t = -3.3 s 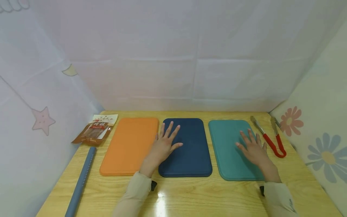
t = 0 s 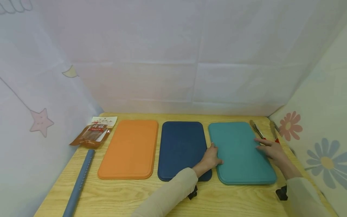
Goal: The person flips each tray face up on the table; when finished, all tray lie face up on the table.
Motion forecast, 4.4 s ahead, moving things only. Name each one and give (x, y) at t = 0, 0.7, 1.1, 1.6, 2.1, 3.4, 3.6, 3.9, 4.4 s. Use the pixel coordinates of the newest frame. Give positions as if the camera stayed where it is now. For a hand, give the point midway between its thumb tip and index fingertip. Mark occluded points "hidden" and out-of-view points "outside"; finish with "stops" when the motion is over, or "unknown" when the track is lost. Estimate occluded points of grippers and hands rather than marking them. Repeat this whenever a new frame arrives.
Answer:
teal tray: (241, 152) (243, 150) (244, 148) (244, 147) (244, 146) (233, 145) (232, 145) (229, 146) (228, 150)
left hand: (216, 155) (219, 155) (219, 154) (219, 153) (219, 153) (227, 155) (228, 150) (227, 143) (223, 145)
right hand: (252, 142) (257, 139) (256, 135) (256, 130) (255, 126) (232, 117) (227, 118) (219, 119) (212, 124)

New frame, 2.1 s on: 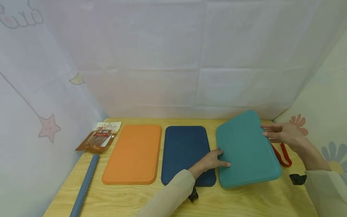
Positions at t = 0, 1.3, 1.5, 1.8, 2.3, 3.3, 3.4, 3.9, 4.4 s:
teal tray: (247, 149) (236, 148) (234, 149) (232, 150) (231, 154) (230, 158) (231, 158) (238, 161) (244, 163)
left hand: (222, 156) (230, 159) (231, 154) (230, 146) (226, 149) (212, 153) (211, 152) (212, 147) (214, 154)
right hand: (258, 129) (234, 121) (229, 121) (221, 123) (215, 128) (239, 156) (240, 157) (248, 159) (259, 157)

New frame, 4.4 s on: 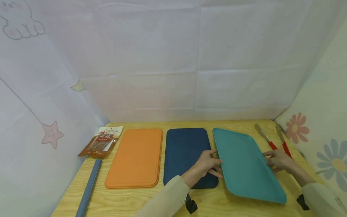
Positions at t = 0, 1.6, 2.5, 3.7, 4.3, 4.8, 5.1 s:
dark blue tray: (190, 157) (190, 157) (190, 158) (190, 155) (193, 153) (193, 151) (191, 148)
left hand: (215, 155) (203, 148) (170, 154) (169, 155) (178, 168) (177, 177) (178, 176)
right hand: (261, 158) (259, 147) (204, 149) (205, 142) (206, 135) (205, 128) (200, 123)

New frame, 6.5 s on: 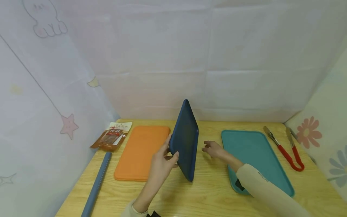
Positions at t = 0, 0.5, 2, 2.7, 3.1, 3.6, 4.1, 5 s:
dark blue tray: (185, 140) (188, 144) (195, 156) stops
left hand: (171, 144) (167, 142) (168, 153) (161, 144) (138, 140) (129, 143) (128, 145) (127, 146)
right hand: (199, 144) (203, 147) (213, 147) (208, 142) (180, 139) (159, 143) (157, 149) (157, 143)

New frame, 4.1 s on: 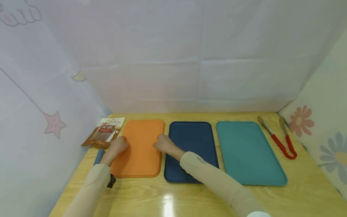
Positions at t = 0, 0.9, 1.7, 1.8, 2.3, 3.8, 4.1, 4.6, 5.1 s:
orange tray: (138, 148) (138, 147) (136, 147) (137, 146) (139, 145) (144, 138) (144, 139) (143, 138) (141, 136)
left hand: (121, 142) (121, 143) (121, 142) (121, 142) (121, 148) (129, 165) (130, 167) (128, 167) (125, 162)
right hand: (152, 146) (152, 139) (153, 133) (153, 132) (153, 127) (149, 117) (147, 116) (145, 115) (142, 114)

